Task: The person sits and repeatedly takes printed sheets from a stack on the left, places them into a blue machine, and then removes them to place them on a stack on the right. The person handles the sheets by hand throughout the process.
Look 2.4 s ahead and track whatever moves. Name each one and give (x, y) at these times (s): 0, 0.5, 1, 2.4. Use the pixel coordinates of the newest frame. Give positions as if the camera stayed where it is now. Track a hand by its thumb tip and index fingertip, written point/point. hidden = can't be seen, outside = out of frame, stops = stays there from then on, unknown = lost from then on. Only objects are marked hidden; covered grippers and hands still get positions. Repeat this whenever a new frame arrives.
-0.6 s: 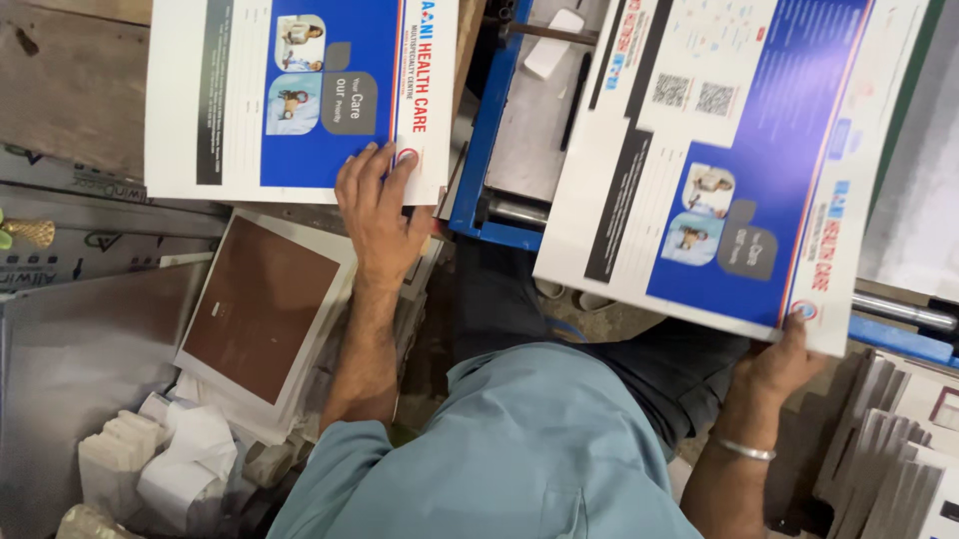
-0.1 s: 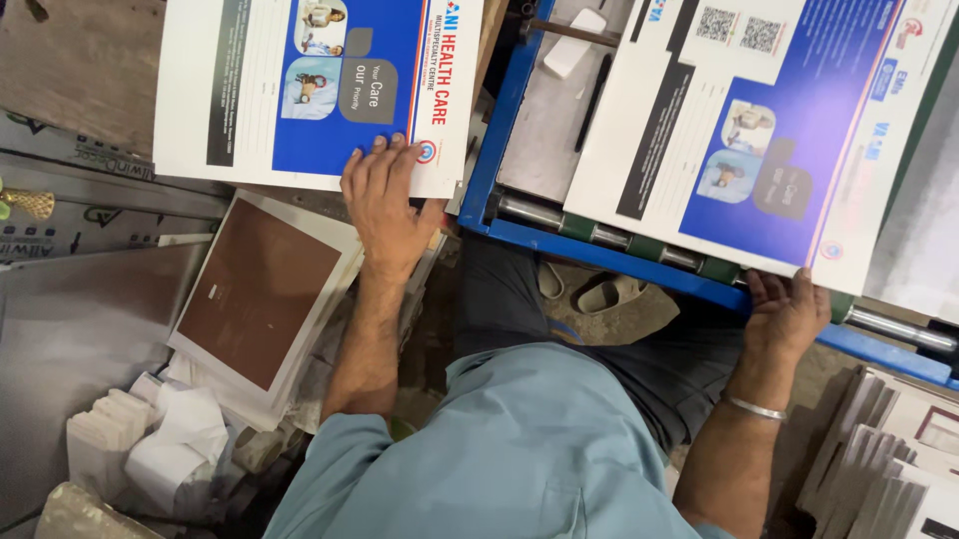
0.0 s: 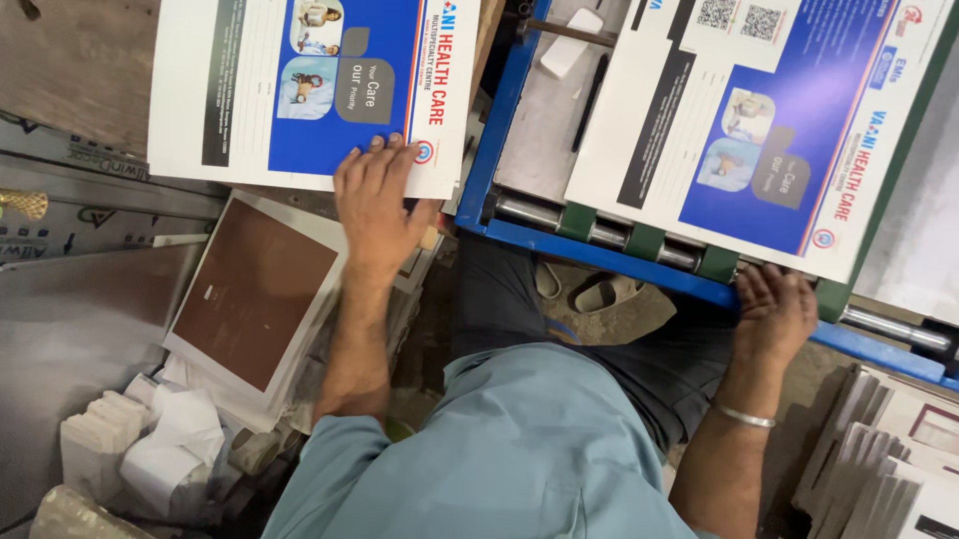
printed health care sheet: (315, 78) (428, 106) (687, 129) (736, 142)
left hand: (423, 190)/(410, 145) (531, 238)/(536, 189) (461, 195)/(428, 135) (428, 187)/(417, 146)
right hand: (790, 277)/(789, 267) (602, 259)/(588, 234) (804, 262)/(821, 241) (812, 290)/(822, 270)

